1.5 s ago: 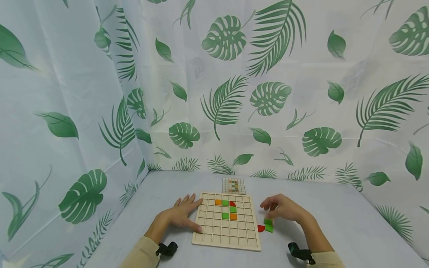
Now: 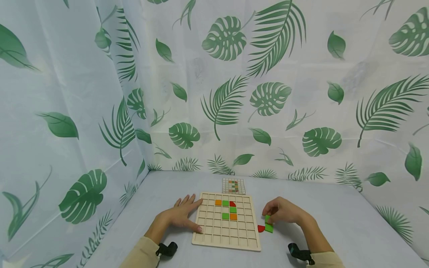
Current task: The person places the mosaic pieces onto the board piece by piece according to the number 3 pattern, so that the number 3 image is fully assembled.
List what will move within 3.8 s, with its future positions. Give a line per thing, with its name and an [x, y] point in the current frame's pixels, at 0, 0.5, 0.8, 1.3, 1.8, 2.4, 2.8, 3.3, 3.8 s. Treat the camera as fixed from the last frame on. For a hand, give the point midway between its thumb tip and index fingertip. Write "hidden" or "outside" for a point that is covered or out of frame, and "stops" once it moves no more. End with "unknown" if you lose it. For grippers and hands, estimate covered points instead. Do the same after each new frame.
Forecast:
green square mosaic tile: [267, 219] [266, 211] [263, 205] [259, 202] [252, 204] [242, 207] [241, 210] [238, 215] [236, 218]
right hand: [272, 219] [271, 209] [269, 204] [265, 199] [258, 201] [248, 204] [247, 206] [244, 212] [242, 216]

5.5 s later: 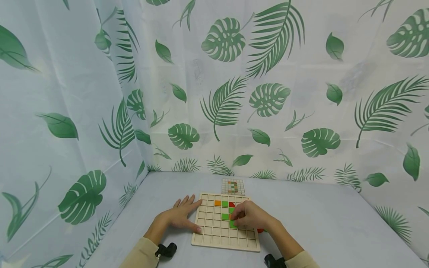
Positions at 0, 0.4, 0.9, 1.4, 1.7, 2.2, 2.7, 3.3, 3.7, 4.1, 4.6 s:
right hand: [239, 222] [239, 223] [239, 224] [240, 224] [239, 223] [242, 215] [248, 209] [255, 210] [257, 212] [261, 214] [263, 221]

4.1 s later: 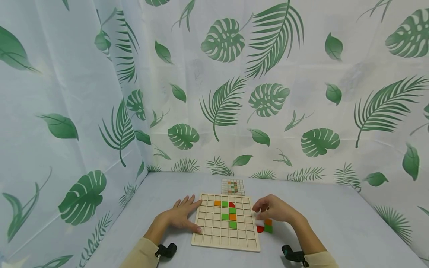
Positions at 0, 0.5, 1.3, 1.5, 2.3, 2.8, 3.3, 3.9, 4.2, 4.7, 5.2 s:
red quarter-circle mosaic tile: [260, 229] [260, 229] [260, 229] [259, 229] [252, 213] [246, 210] [241, 215] [235, 223] [234, 227] [233, 231] [232, 232]
right hand: [261, 214] [263, 221] [266, 228] [266, 228] [259, 210] [253, 207] [247, 213] [241, 220] [240, 225] [240, 228] [239, 231]

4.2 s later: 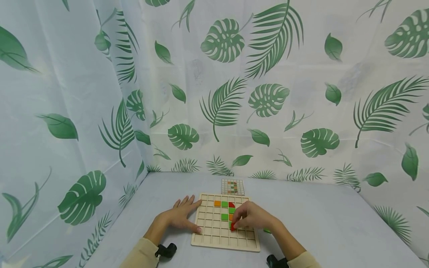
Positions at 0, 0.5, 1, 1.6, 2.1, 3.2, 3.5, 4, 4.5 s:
right hand: [240, 225] [239, 228] [239, 231] [239, 231] [238, 231] [241, 217] [250, 206] [258, 207] [268, 219]

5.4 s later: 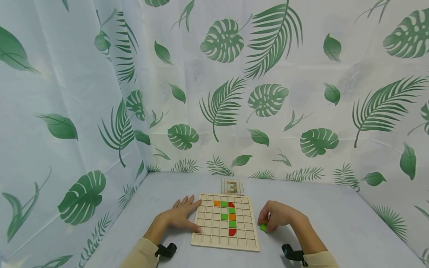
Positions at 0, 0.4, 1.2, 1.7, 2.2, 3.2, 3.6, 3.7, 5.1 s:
green square mosaic tile: [263, 227] [262, 227] [261, 226] [260, 225] [258, 222] [251, 205] [244, 205] [241, 205] [222, 218]
right hand: [271, 228] [270, 227] [268, 226] [267, 226] [264, 222] [254, 203] [248, 203] [246, 203] [228, 214]

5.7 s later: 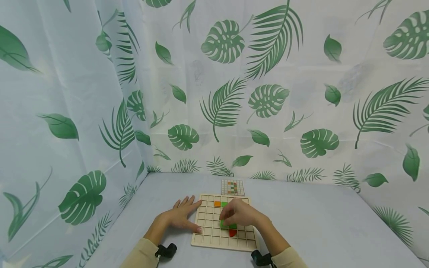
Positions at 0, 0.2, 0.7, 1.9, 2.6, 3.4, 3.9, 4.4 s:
right hand: [229, 222] [229, 224] [229, 227] [230, 230] [231, 231] [229, 219] [233, 208] [241, 205]

